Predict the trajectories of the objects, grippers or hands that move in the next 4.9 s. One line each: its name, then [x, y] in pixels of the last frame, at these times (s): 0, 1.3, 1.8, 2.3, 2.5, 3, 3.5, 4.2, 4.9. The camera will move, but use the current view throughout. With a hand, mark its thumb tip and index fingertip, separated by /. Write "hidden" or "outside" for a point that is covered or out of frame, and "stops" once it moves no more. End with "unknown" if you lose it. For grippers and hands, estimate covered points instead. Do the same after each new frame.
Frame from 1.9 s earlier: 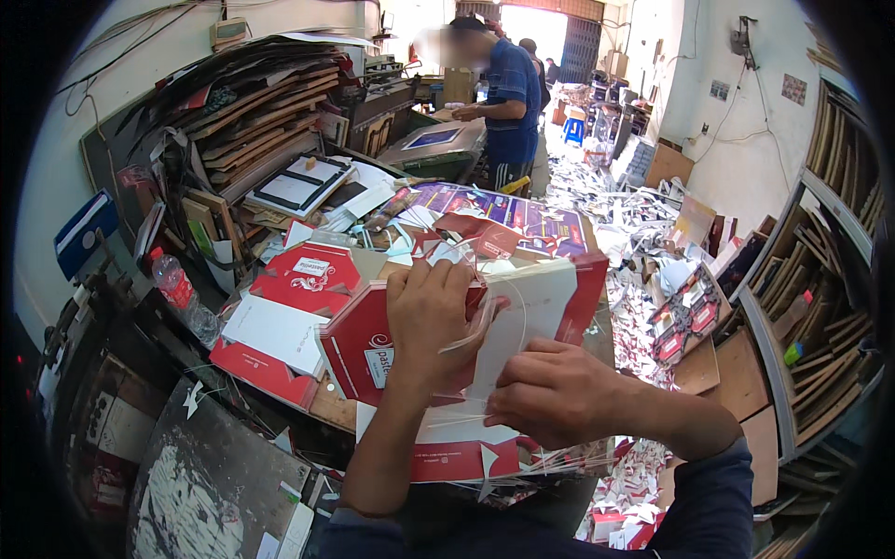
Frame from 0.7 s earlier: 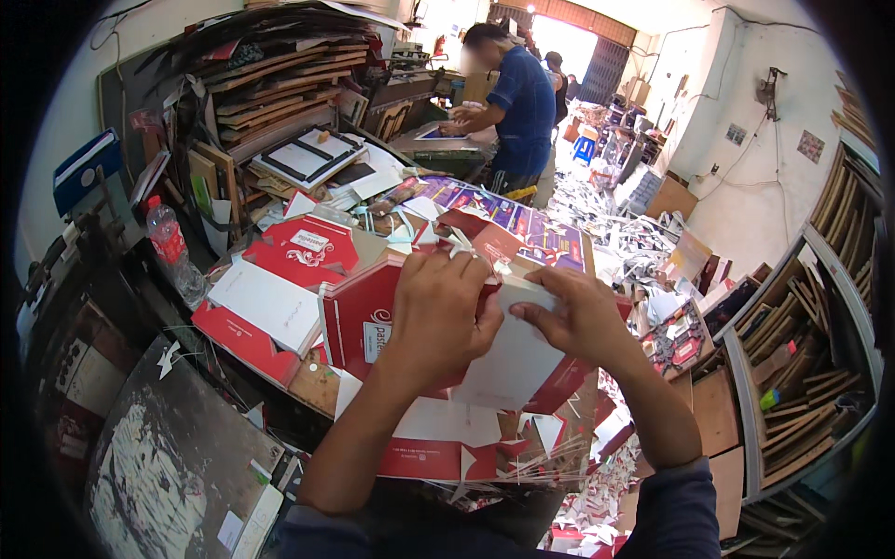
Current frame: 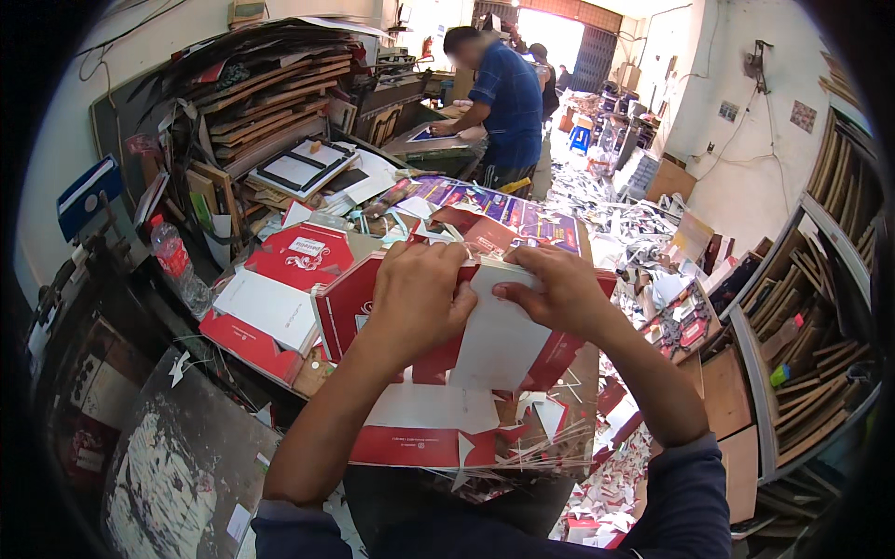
stack of red and white box blanks: [459, 333] [470, 350] [463, 357] [464, 350] [465, 355] [461, 366] [471, 362] [481, 333] [467, 337]
bunch of cardboard trim strips: [447, 240] [457, 292] [452, 310] [441, 284] [448, 286] [449, 316] [477, 277] [728, 284] hidden
left hand: [465, 287]/[457, 267] [454, 327]/[449, 312] [448, 347]/[450, 325] [436, 336]/[435, 293] [434, 336]/[439, 289] [440, 349]/[447, 299] [447, 339]/[451, 294] [465, 294]/[473, 272] [388, 300]/[366, 251]
right hand: [503, 293]/[511, 268] [456, 297]/[451, 323] [438, 330]/[455, 358] [433, 310]/[464, 330] [435, 322]/[451, 343] [439, 325]/[466, 350] [464, 290]/[468, 303] [719, 274]/[710, 291] [587, 352]/[595, 323]

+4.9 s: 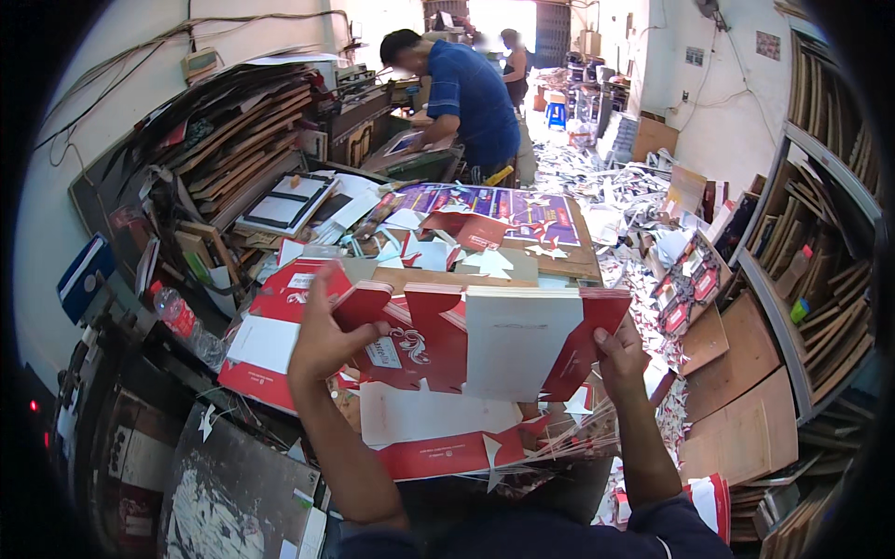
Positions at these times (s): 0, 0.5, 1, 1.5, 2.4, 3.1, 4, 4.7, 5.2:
stack of red and white box blanks: [468, 342] [456, 332] [451, 334] [451, 336] [450, 337] [448, 335] [450, 337] [456, 332] [459, 332]
left hand: [384, 322]/[355, 279] [372, 329]/[349, 288] [408, 328]/[350, 260] [551, 336]/[531, 302] [547, 367]/[534, 332] [550, 332]/[530, 302] [566, 332]/[550, 305] [567, 317]/[555, 293] [553, 299]/[546, 277]
right hand: [592, 333]/[596, 301] [556, 315]/[564, 285] [546, 326]/[555, 297] [588, 317]/[581, 303] [594, 340]/[602, 342] [605, 408]/[618, 400] [596, 312]/[589, 303] [588, 289]/[590, 284] [554, 322]/[573, 296]

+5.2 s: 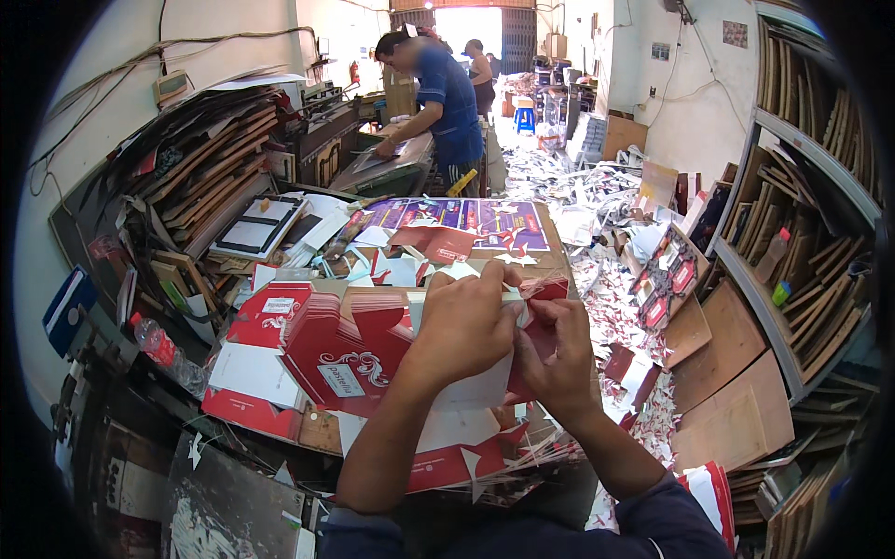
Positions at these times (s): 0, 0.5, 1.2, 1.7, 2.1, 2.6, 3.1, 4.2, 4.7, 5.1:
triangular cardboard offcuts: hidden [556, 337] [543, 361] hidden hidden hidden hidden hidden hidden hidden
triangular cardboard offcuts: hidden hidden hidden hidden hidden hidden hidden [549, 329] [546, 361] hidden
left hand: [516, 311]/[508, 289] [519, 306]/[512, 285] [538, 293]/[517, 286] [540, 320]/[513, 294] [530, 332]/[515, 306] [516, 324]/[514, 297] [510, 326]/[512, 301] [542, 298]/[518, 290] [542, 283]/[511, 280] [546, 324]/[515, 269]
right hand: [520, 333]/[536, 306] [529, 325]/[549, 318] [548, 364]/[571, 364] [562, 309]/[552, 292] [547, 297]/[539, 299] [537, 335]/[539, 300] [524, 335]/[545, 322] [531, 328]/[552, 334] [556, 363]/[559, 369] [549, 349]/[554, 315]

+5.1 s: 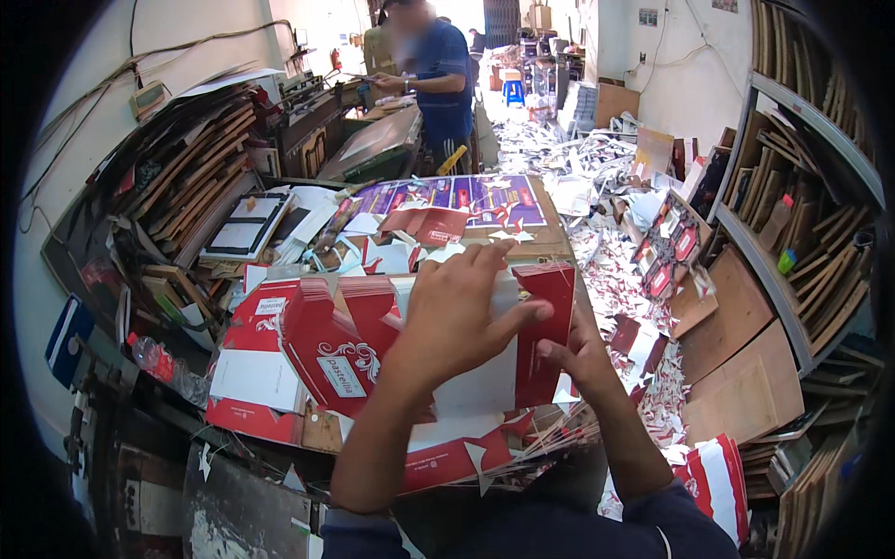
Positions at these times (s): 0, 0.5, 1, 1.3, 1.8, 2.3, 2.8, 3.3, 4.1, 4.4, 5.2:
left hand: [546, 312]/[508, 252] [466, 345]/[430, 301] [461, 354]/[430, 317] [465, 359]/[432, 323] [464, 359]/[432, 319] [463, 331]/[430, 298] [462, 324]/[435, 288] [463, 321]/[440, 284] [468, 326]/[447, 291] [469, 325]/[446, 290] [461, 335]/[423, 303]
right hand: [551, 336]/[555, 297] [530, 344]/[541, 308] [550, 295]/[541, 292] [551, 286]/[556, 294] [551, 266]/[556, 289] [609, 243]/[614, 237] [557, 332]/[542, 310] [561, 323]/[558, 324] [578, 315]/[568, 297] [660, 270]/[663, 251] [580, 296]/[556, 277]

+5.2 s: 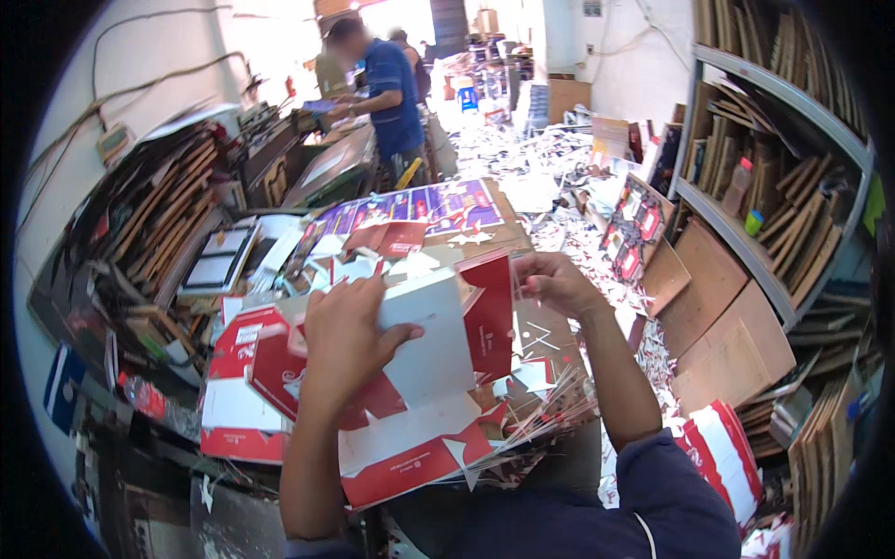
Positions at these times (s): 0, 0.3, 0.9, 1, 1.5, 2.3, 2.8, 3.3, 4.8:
stack of red and white box blanks: [389, 347] [393, 350] [388, 350] [392, 345] [399, 345] [408, 351] [416, 350] [386, 354] [361, 283]
left hand: [415, 334]/[376, 310] [416, 338]/[375, 310] [407, 341]/[367, 313] [405, 341]/[364, 314] [405, 349]/[359, 323] [386, 351]/[347, 319] [395, 345]/[351, 315] [406, 348]/[368, 317] [318, 374]/[297, 357]
right hand: [526, 282]/[502, 269] [508, 266]/[501, 271] [522, 276]/[527, 245] [498, 307]/[482, 286] [499, 311]/[481, 310] [504, 319]/[500, 306] [514, 322]/[515, 319] [604, 260]/[638, 224] [435, 338]/[440, 316]

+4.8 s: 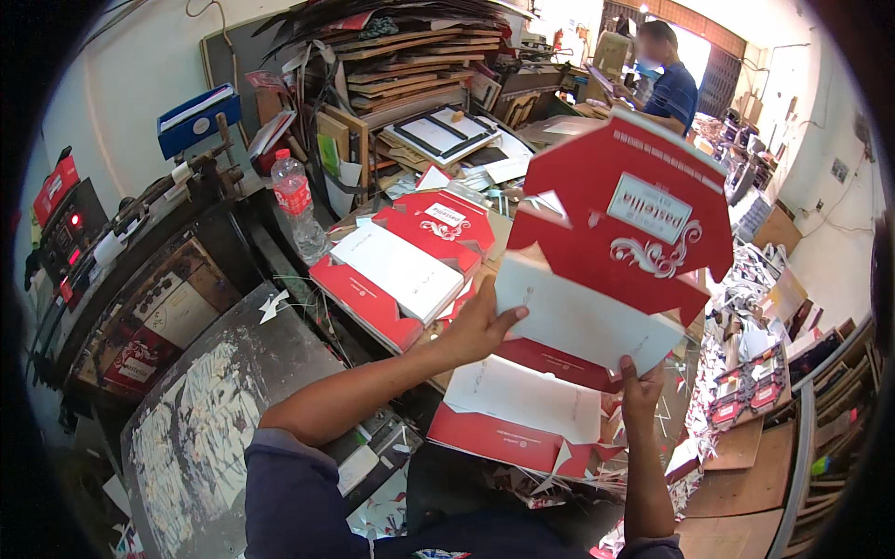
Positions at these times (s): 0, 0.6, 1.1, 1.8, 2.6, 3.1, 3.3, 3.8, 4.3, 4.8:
stack of red and white box blanks: [608, 266] [422, 202] [412, 262] [402, 256] [478, 269] stops
stack of red and white box blanks: [524, 391] [524, 391] [524, 391] [524, 391] [524, 391] [524, 376] [542, 367] [614, 327] [566, 299] [551, 393]
left hand: [521, 307]/[508, 277] [353, 163]/[346, 179] [346, 251]/[330, 223] [318, 287]/[314, 271] [449, 368]/[434, 343] [473, 379]/[447, 361] [510, 361]/[494, 350] [531, 402]/[521, 362] [515, 353]/[494, 333] [499, 391]/[474, 371]
right hand: [625, 358]/[637, 343] [443, 252]/[437, 262] [490, 270]/[502, 275] [482, 243]/[497, 239] [513, 323]/[523, 298] [604, 351]/[621, 334] [588, 368]/[603, 358] [686, 359]/[685, 338] [655, 337]/[667, 319] [631, 383]/[630, 383]

